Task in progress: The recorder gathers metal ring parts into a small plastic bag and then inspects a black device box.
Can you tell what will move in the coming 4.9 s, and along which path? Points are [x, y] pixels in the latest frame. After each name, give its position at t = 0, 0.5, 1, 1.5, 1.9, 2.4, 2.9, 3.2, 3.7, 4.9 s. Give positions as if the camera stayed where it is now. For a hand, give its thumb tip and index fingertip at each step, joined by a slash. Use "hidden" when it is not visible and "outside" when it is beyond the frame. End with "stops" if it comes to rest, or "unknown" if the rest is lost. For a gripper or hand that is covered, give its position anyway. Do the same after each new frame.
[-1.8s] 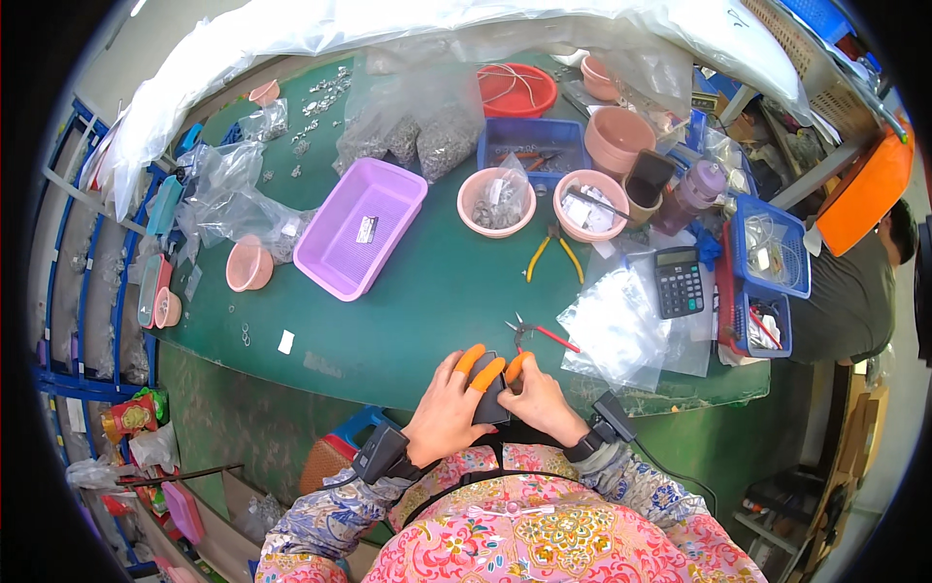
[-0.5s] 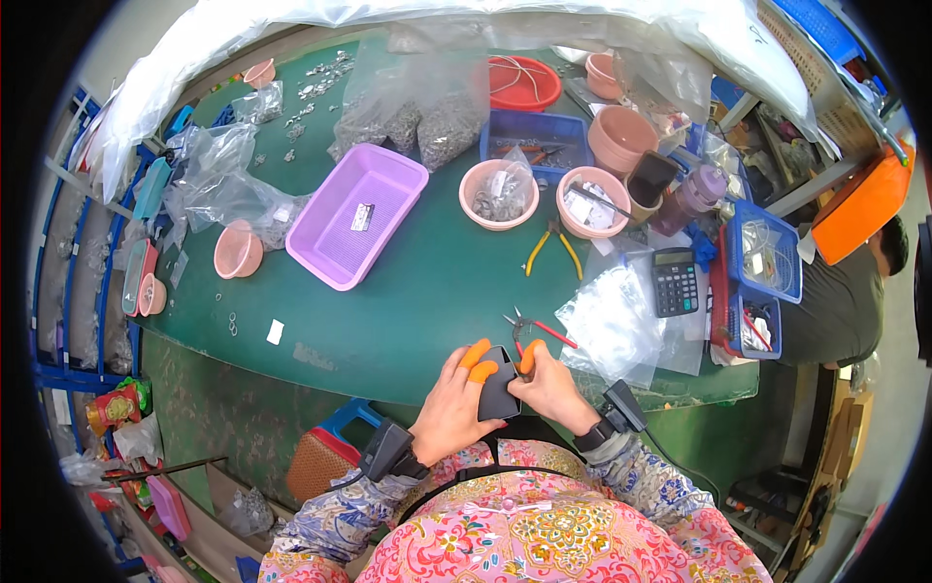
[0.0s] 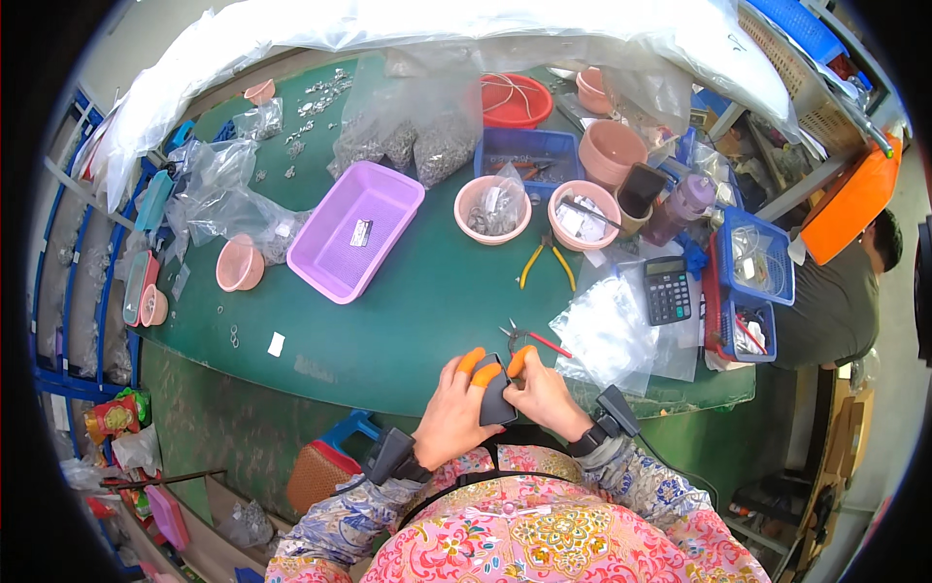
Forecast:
left hand: [499, 428]/[495, 371] [526, 411]/[509, 355] [520, 419]/[502, 362] [514, 419]/[495, 359] [516, 422]/[499, 359] [506, 426]/[496, 370] [510, 422]/[503, 366] [512, 421]/[506, 364] [516, 421]/[505, 364] [500, 423]/[493, 368]
right hand: [507, 388]/[522, 370] [517, 385]/[533, 371] [516, 381]/[535, 370] [511, 381]/[517, 358] [513, 389]/[528, 374] [572, 394]/[575, 378] [516, 407]/[523, 385] [520, 404]/[530, 381] [527, 403]/[542, 390] [506, 383]/[522, 367]

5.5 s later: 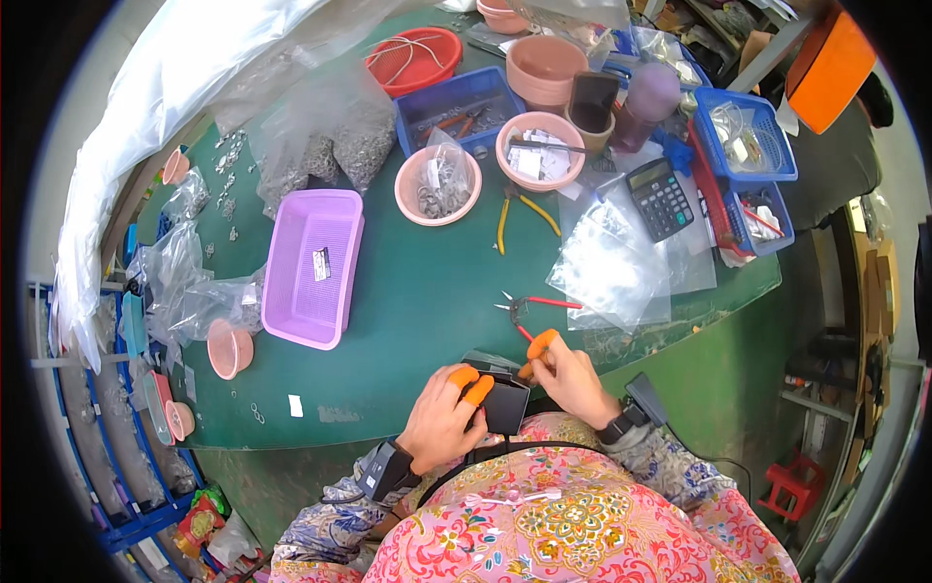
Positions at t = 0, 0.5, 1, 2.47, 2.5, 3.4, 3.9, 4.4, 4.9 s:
black device box: [499, 396] [487, 399] [484, 400] [459, 381] [458, 380] [453, 374] [461, 377] [458, 387] [461, 394]
clear plastic box wrapper: [492, 363] [470, 360] hidden [438, 349] [437, 348] [431, 346] [433, 350] [441, 350] [440, 357]
left hand: [480, 411]/[488, 380] [460, 417]/[474, 391] [464, 415]/[463, 401] [462, 459]/[468, 438] [462, 459]/[468, 438] [458, 415]/[450, 407] [461, 408]/[451, 394] [462, 394]/[414, 355] [419, 394]/[433, 378]
right hand: [530, 361]/[538, 345] [495, 385]/[504, 371] [485, 382]/[501, 369] [496, 431]/[499, 415] [496, 430]/[499, 415] [470, 400]/[470, 381] [470, 383]/[476, 368] [472, 381]/[478, 372] [481, 411]/[461, 395]

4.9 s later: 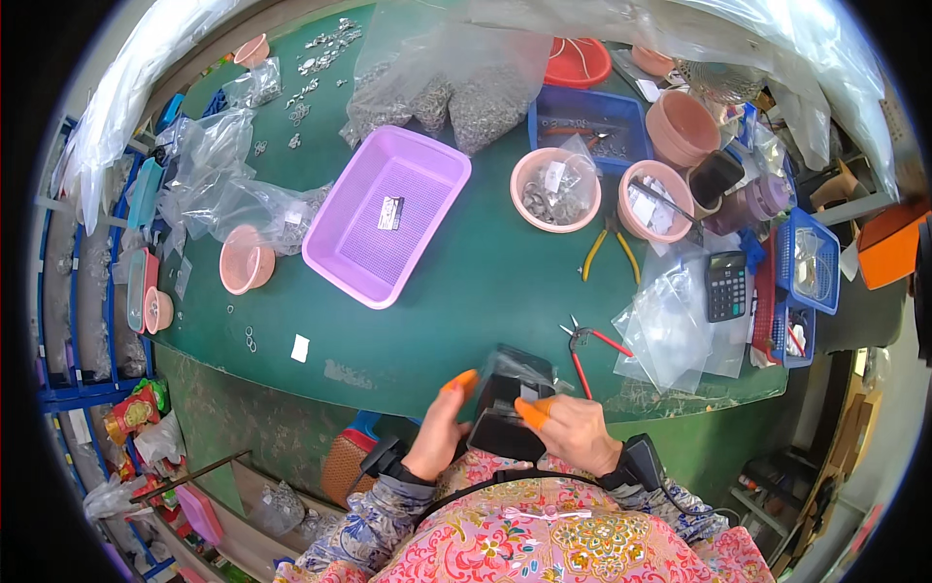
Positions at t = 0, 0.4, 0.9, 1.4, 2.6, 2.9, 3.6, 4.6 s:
black device box: [511, 404] [519, 386] [556, 392] [559, 408] [495, 343] [495, 333] [525, 331] [522, 381]
clear plastic box wrapper: [521, 366] [524, 344] [558, 379] [554, 392] [619, 392] stops
left hand: [465, 389]/[474, 375] [502, 375]/[489, 338] [525, 431]/[514, 341] [520, 463]/[504, 352] [491, 363]/[471, 330] [502, 362]/[472, 326] [530, 391]/[479, 346] [534, 423]/[500, 343]
right hand: [532, 428]/[522, 408] [532, 474]/[518, 455] [614, 341]/[583, 339] [588, 376]/[572, 350] [551, 369]/[552, 343] [550, 391]/[542, 393] [551, 363]/[547, 360] [554, 377]/[566, 341]

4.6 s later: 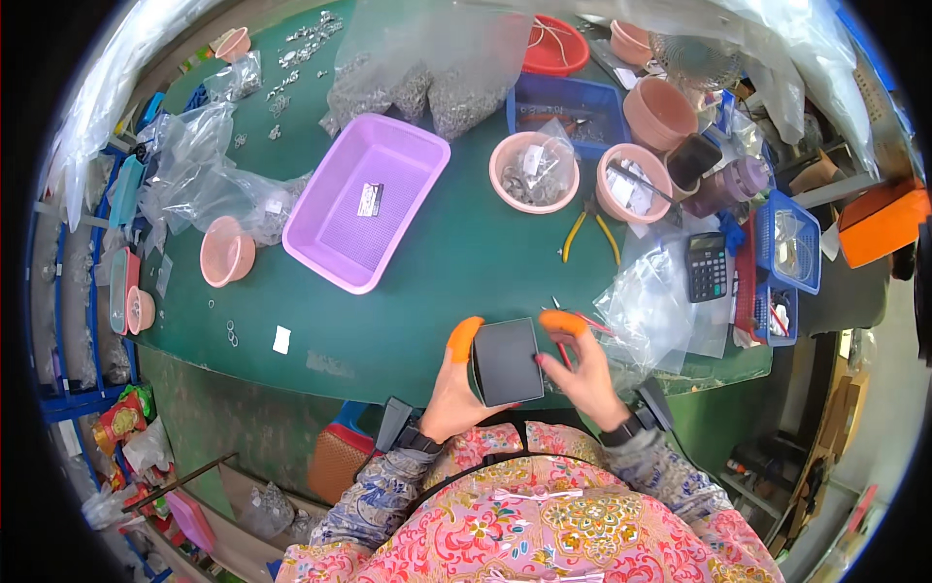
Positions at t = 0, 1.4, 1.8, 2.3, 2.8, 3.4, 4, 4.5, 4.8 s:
black device box: [507, 361] [512, 370] [483, 383] [440, 393] [442, 397] [460, 387] [456, 381] [459, 374] [468, 370]
left hand: [521, 404]/[484, 323] [523, 405]/[478, 335] [471, 407]/[438, 348] [437, 405]/[397, 371] [436, 404]/[394, 383] [419, 411]/[397, 391] [387, 407]/[370, 389] [498, 393]/[492, 340] [496, 397]/[482, 348]
right hand: [539, 357]/[550, 320] [555, 368]/[560, 333] [516, 429]/[507, 350] [463, 423]/[443, 346] [459, 427]/[435, 356] [509, 374]/[513, 331] [507, 354]/[511, 355] [503, 357]/[513, 342] [491, 362]/[500, 343]

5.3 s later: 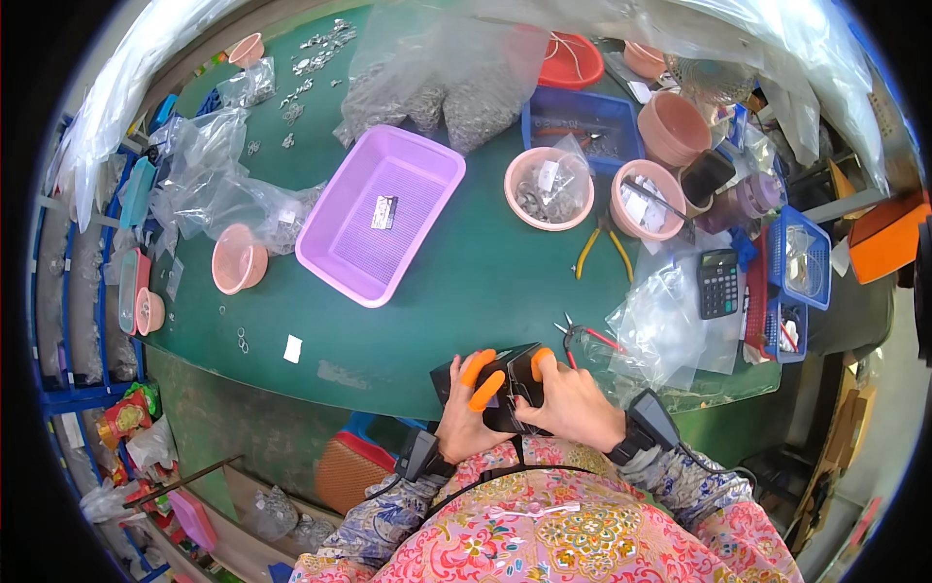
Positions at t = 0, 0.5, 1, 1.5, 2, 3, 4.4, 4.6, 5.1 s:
left hand: [520, 420]/[502, 371] [503, 397]/[473, 363] [490, 402]/[470, 377] [491, 410]/[465, 389] [493, 407]/[465, 375] [511, 392]/[504, 399] [550, 404]/[506, 347] [543, 423]/[520, 374] [505, 433]/[452, 381]
right hand: [519, 403]/[544, 368] [512, 403]/[532, 372] [514, 415]/[512, 403] [513, 418]/[510, 397] [511, 414]/[517, 389] [528, 401]/[522, 361] [565, 350]/[566, 321] [566, 389]/[565, 361] [582, 383]/[586, 354]

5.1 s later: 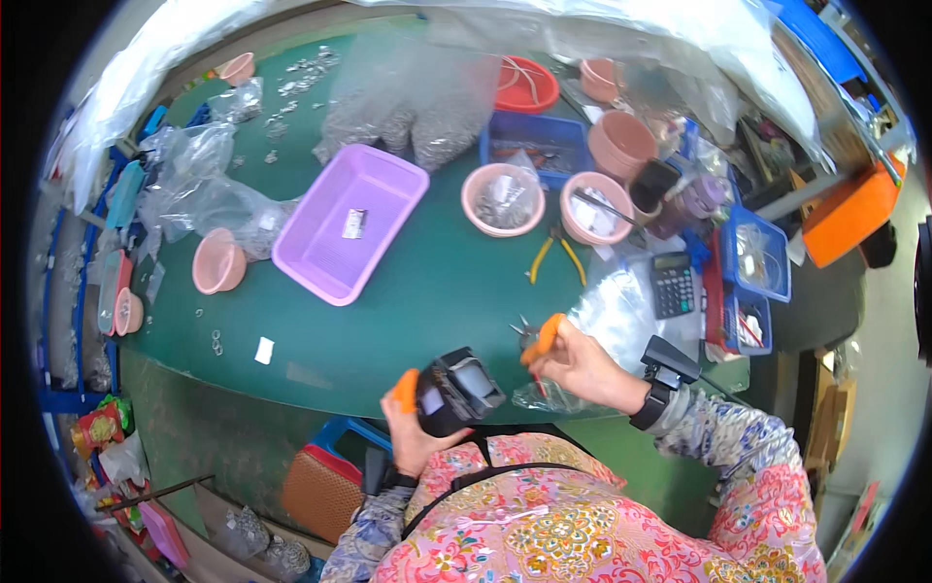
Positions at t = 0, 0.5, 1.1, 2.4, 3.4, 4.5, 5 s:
black device box: [457, 392] [447, 375] [431, 397] [443, 403] [446, 397] [469, 369] [508, 357]
left hand: [465, 426]/[412, 372] [459, 419]/[400, 365] [411, 385]/[401, 360] [417, 431]/[400, 385] [413, 395]/[410, 402] [442, 358]/[439, 380] [482, 343]/[473, 358]
right hand: [534, 365]/[537, 339] [471, 362]/[483, 346] [449, 383]/[454, 369] [476, 336]/[489, 303] [485, 370]/[488, 354] [487, 393]/[489, 371] [507, 379]/[517, 362]

